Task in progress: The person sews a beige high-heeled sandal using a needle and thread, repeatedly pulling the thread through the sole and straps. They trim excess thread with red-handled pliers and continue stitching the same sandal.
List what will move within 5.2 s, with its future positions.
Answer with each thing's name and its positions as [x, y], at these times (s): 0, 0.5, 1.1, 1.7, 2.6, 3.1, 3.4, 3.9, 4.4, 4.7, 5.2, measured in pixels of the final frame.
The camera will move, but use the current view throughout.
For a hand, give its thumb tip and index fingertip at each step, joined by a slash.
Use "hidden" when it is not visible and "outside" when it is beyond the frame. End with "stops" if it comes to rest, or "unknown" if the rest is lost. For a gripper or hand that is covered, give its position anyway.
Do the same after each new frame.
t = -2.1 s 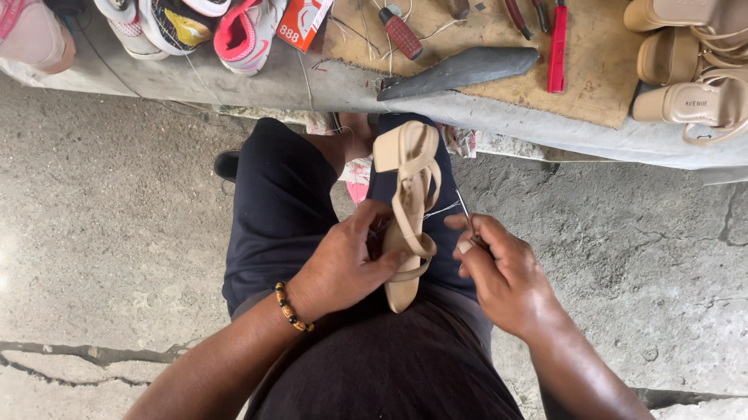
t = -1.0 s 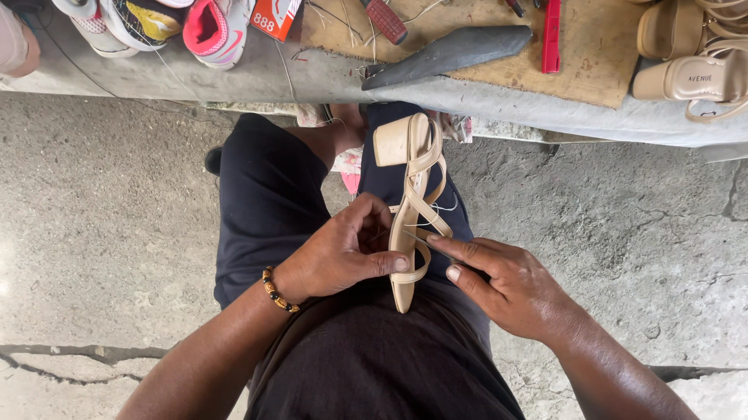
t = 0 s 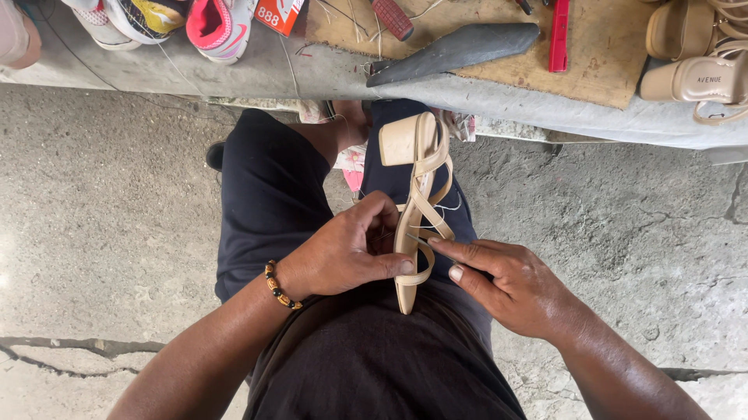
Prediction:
beige high-heeled sandal: [413, 210] [414, 209] [414, 211] [441, 209] [430, 195] [442, 192] [436, 191] [434, 191] [427, 187] [429, 189] [436, 200]
wooden-handled sewing awl: [432, 245] [432, 243] [431, 245] [460, 244] [440, 239] [460, 244] [447, 238] [439, 238] [434, 240] [435, 243] [440, 235]
white thread: [445, 210] [445, 210] [445, 210] [445, 210] [445, 210] [445, 210] [445, 210] [445, 210] [445, 210] [445, 210] [422, 216]
left hand: [414, 264]/[397, 229] [407, 259]/[397, 226] [410, 267]/[401, 235] [443, 276]/[421, 238] [427, 262]/[417, 226] [440, 249]/[443, 203] [432, 245]/[422, 222] [426, 243]/[417, 222] [420, 235]/[411, 214] [421, 238]/[418, 216] [399, 221]/[402, 183]
right hand: [455, 265]/[429, 240] [454, 261]/[427, 237] [464, 267]/[437, 244] [489, 262]/[458, 237] [466, 261]/[440, 237] [487, 265]/[462, 239] [473, 262]/[448, 233] [468, 258]/[440, 233] [466, 264]/[438, 235] [467, 266]/[439, 237] [468, 244]/[447, 225]

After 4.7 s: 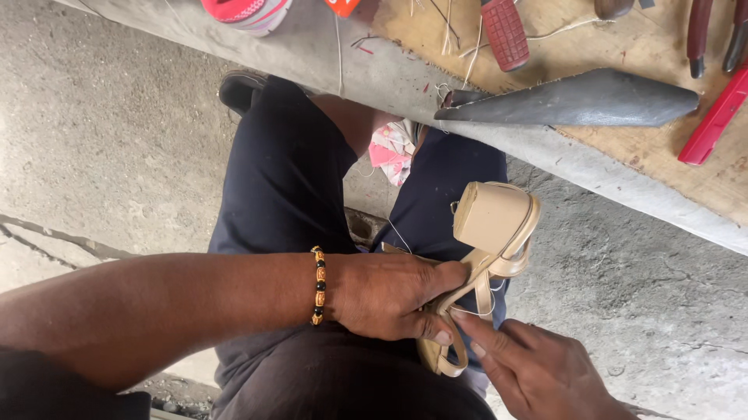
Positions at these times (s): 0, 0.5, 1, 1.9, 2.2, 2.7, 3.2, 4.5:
beige high-heeled sandal: [475, 273] [475, 273] [456, 308] [458, 293] [459, 296] [459, 307] [454, 310] [436, 305]
wooden-handled sewing awl: [457, 315] [466, 315] [477, 315] [474, 305] [494, 306] [513, 330] [555, 340] [474, 338]
white thread: [400, 237] [418, 263] [438, 290] [444, 290] [487, 274] [493, 290] [506, 288] [460, 269]
left hand: [448, 337]/[449, 298] [428, 313]/[446, 268] [416, 327]/[430, 326] [414, 335]/[422, 333] [435, 355]/[447, 320] [457, 375]/[473, 291] [448, 370]/[459, 291] [418, 378]/[428, 304]
right hand: [484, 355]/[464, 314] [496, 343]/[479, 308] [477, 329]/[463, 335] [462, 319]/[473, 328] [458, 324]/[495, 320] [461, 333]/[511, 344] [516, 341]/[534, 344] [436, 331]/[455, 338]

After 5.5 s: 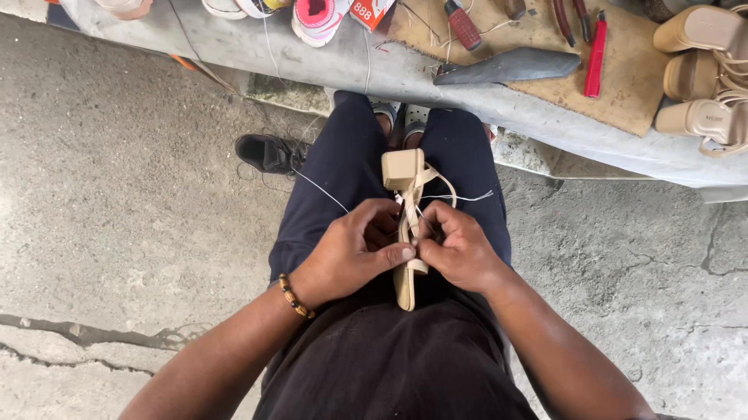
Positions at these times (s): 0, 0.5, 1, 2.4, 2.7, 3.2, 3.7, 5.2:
wooden-handled sewing awl: [432, 229] [451, 267] [450, 249] [443, 240] [445, 243] [502, 258] [443, 233] [431, 237]
white thread: [423, 212] [411, 237] [408, 228] [417, 228] [418, 231] [439, 228] [417, 227] [405, 225]
left hand: [414, 249]/[400, 206] [398, 246]/[393, 226] [359, 248]/[399, 223] [414, 250]/[407, 205] [414, 248]/[405, 205] [409, 248]/[402, 205] [387, 235]/[383, 236] [390, 234]/[361, 225]
right hand: [419, 241]/[421, 234] [466, 276]/[443, 283] [463, 266]/[445, 261] [441, 241]/[432, 237] [447, 246]/[440, 241] [498, 250]/[485, 248] [438, 238]/[439, 232] [410, 247]/[437, 250]

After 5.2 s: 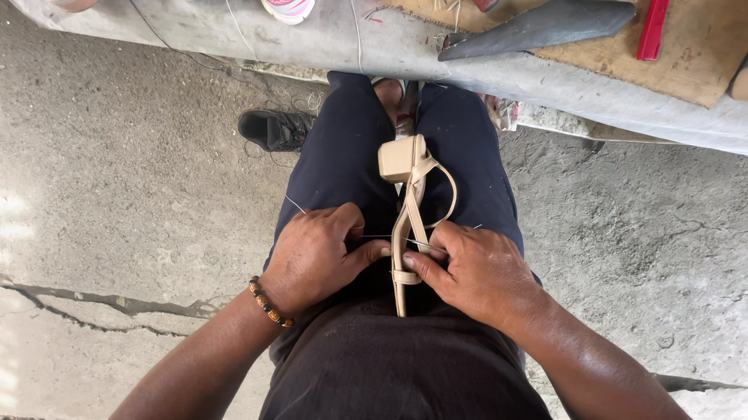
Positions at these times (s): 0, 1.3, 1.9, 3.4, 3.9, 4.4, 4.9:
wooden-handled sewing awl: [435, 247] [449, 270] [452, 259] [418, 267] [415, 269] [420, 267] [419, 261]
white thread: [403, 239] [438, 232] stops
left hand: [387, 248]/[357, 236] [424, 274]/[413, 222] [410, 288]/[404, 220] [383, 244]/[391, 241] [380, 243]/[388, 243] [376, 236]/[386, 238] [379, 230]/[384, 234]
right hand: [411, 259]/[442, 261] [448, 294]/[440, 251] [450, 282]/[448, 242] [415, 299]/[414, 249] [416, 297]/[409, 251] [413, 287]/[415, 246] [413, 287]/[413, 244]

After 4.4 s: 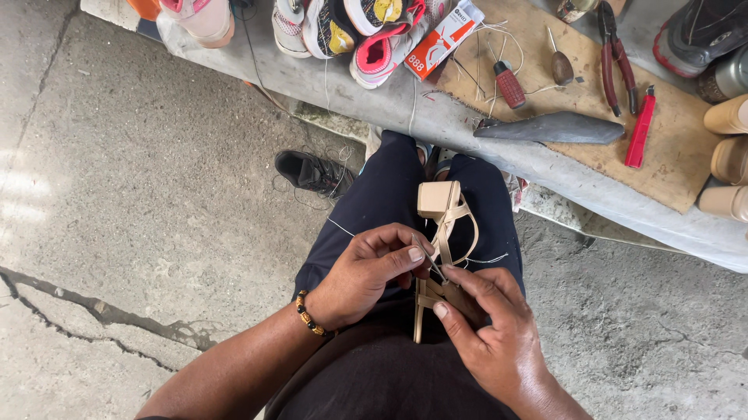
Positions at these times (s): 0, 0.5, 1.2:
wooden-handled sewing awl: [450, 287] [449, 283] [495, 267]
left hand: [422, 251]/[428, 255] [424, 247]/[426, 252] [410, 201]/[409, 219]
right hand: [441, 305]/[449, 268] [441, 305]/[445, 269] [487, 286]/[491, 252]

